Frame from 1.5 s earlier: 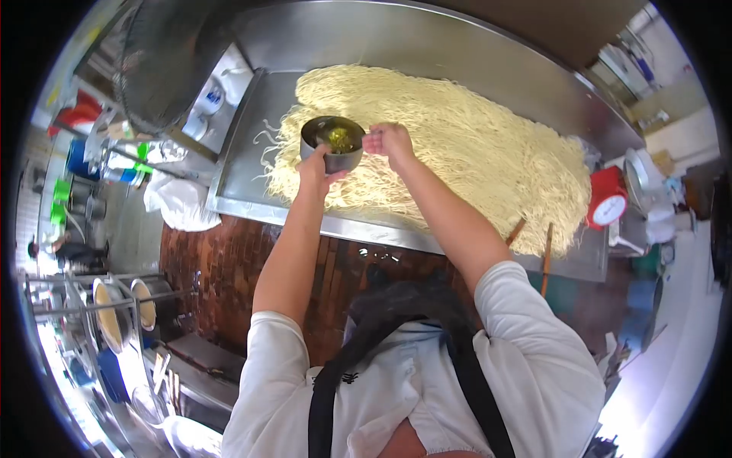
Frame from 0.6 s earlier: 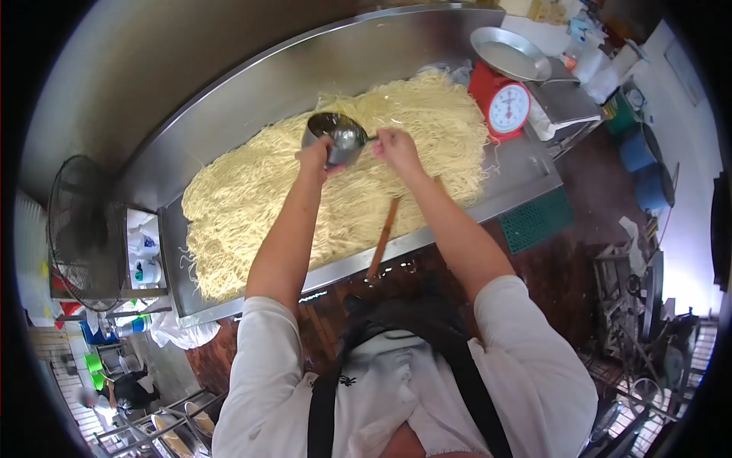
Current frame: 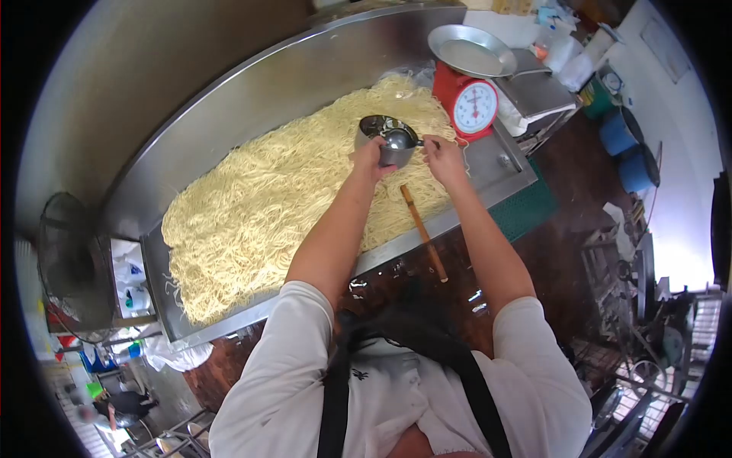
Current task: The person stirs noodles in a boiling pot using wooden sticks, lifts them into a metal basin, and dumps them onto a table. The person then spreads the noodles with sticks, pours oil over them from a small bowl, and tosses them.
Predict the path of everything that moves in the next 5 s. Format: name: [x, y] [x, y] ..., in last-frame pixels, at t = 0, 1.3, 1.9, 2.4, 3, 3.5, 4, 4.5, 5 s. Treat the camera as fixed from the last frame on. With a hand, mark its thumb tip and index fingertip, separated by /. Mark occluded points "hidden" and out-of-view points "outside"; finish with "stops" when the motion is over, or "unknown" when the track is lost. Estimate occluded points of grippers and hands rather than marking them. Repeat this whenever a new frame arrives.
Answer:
small steel bowl: [385, 141] [266, 241] [344, 178] [412, 147] [494, 156] stops
small metal ladle: [407, 141] [279, 231] [366, 173] [419, 144] [498, 156] stops
long wooden stick: [350, 248] [350, 248] [350, 248] [352, 249] [355, 250] [248, 255] [304, 188] [375, 160] [353, 172]
long wooden stick: [423, 232] [423, 232] [423, 232] [423, 232] [421, 229] [415, 233] [436, 125] [407, 156] [438, 140]
left hand: [384, 141]/[381, 142] [267, 248]/[243, 248] [351, 182]/[316, 180] [417, 148]/[414, 150] [372, 236]/[356, 237] [233, 281]/[226, 271] [292, 234]/[288, 214] [382, 164]/[372, 159] [350, 205]/[341, 187]
right hand: [425, 137]/[422, 142] [290, 226]/[290, 228] [386, 172]/[381, 174] [456, 214]/[452, 191] [425, 247]/[429, 246] [468, 294]/[474, 283] [466, 149]/[471, 143] [414, 164]/[419, 159] [459, 160]/[457, 152]

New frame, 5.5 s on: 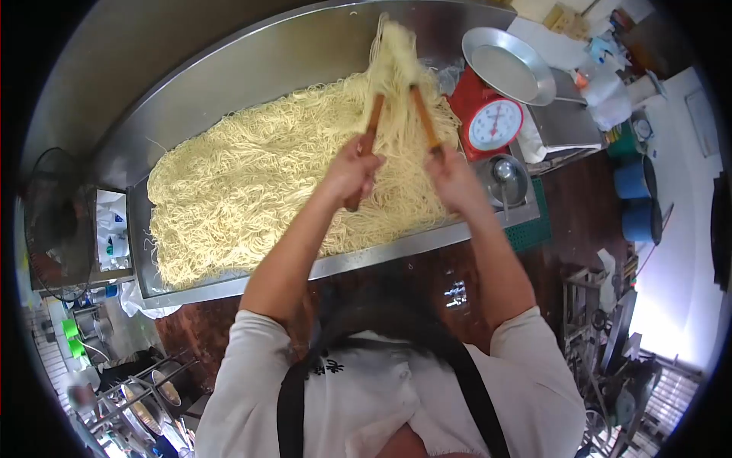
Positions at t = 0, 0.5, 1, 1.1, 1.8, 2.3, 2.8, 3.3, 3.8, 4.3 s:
long wooden stick: [367, 143] [361, 194] [225, 224] [245, 208] [203, 254] [229, 262] [170, 296] [250, 305] [261, 326] [225, 344]
long wooden stick: [429, 132] [429, 178] [415, 162] [376, 147] [366, 182] [281, 225] [271, 239] [324, 271] [348, 288] [467, 310]
left hand: [379, 165]/[370, 149] [353, 219]/[353, 193] [222, 292]/[219, 265] [253, 253]/[248, 229] [222, 304]/[217, 280] [265, 276]/[260, 253] [203, 310]/[198, 283] [279, 308]/[274, 284] [280, 320]/[267, 294] [218, 348]/[217, 317]
right hand: [429, 169]/[436, 162] [445, 212]/[448, 199] [485, 219]/[486, 204] [411, 172]/[412, 164] [420, 216]/[422, 202] [317, 237]/[322, 226] [335, 257]/[344, 239] [359, 276]/[363, 265] [359, 280]/[366, 265] [501, 335]/[506, 313]

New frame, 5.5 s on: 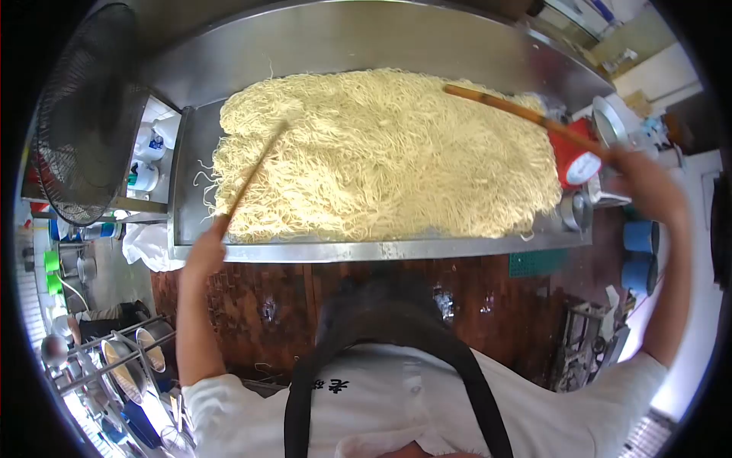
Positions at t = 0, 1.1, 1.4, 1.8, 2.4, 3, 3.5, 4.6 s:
long wooden stick: [248, 183] [212, 212] [230, 182] [189, 195] [225, 210] [165, 268] [225, 266] [224, 253]
long wooden stick: [534, 118] [400, 132] [308, 126] [279, 127] [316, 183] [362, 206] [324, 230] [433, 232]
left hand: [227, 241]/[236, 215] [206, 267]/[203, 242] [236, 204]/[232, 188] [193, 225]/[191, 205] [225, 230]/[226, 211] [155, 305]/[160, 285] [230, 286]/[231, 267] [213, 278]/[215, 254]
right hand: [612, 182]/[603, 155] [445, 160]/[444, 150] [306, 149]/[311, 143] [264, 164]/[268, 151] [288, 194]/[294, 185] [384, 267]/[391, 254] [305, 255]/[312, 245] [449, 274]/[450, 262]

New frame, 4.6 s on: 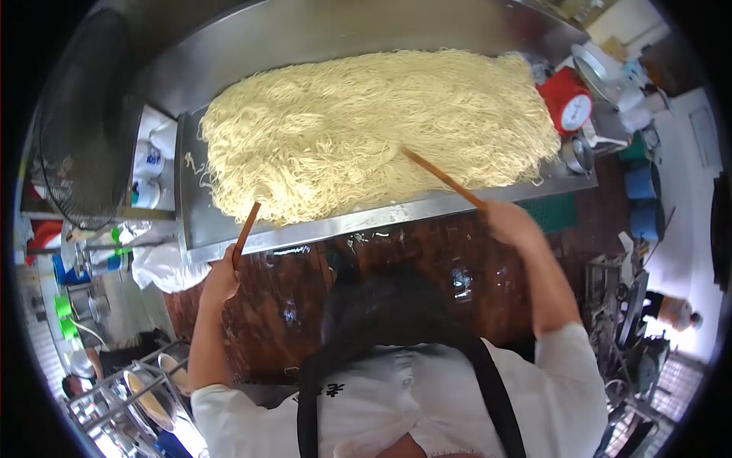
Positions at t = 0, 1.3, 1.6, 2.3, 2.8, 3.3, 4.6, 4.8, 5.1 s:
long wooden stick: [451, 183] [403, 186] [403, 186] [403, 186] [403, 186] hidden hidden hidden hidden
left hand: [234, 268]/[233, 244] [452, 311]/[483, 294] [409, 392]/[443, 386] [370, 449]/[399, 455] [410, 442]/[434, 449] [370, 449]/outside outside [242, 448]/[251, 443] [202, 413]/[214, 411]
right hand: [477, 215]/[475, 204] [420, 379]/[433, 373] [366, 425]/[379, 423] [325, 453]/[336, 453] outside outside [207, 435]/[205, 435] [209, 430]/[200, 428] [207, 421]/[199, 415]

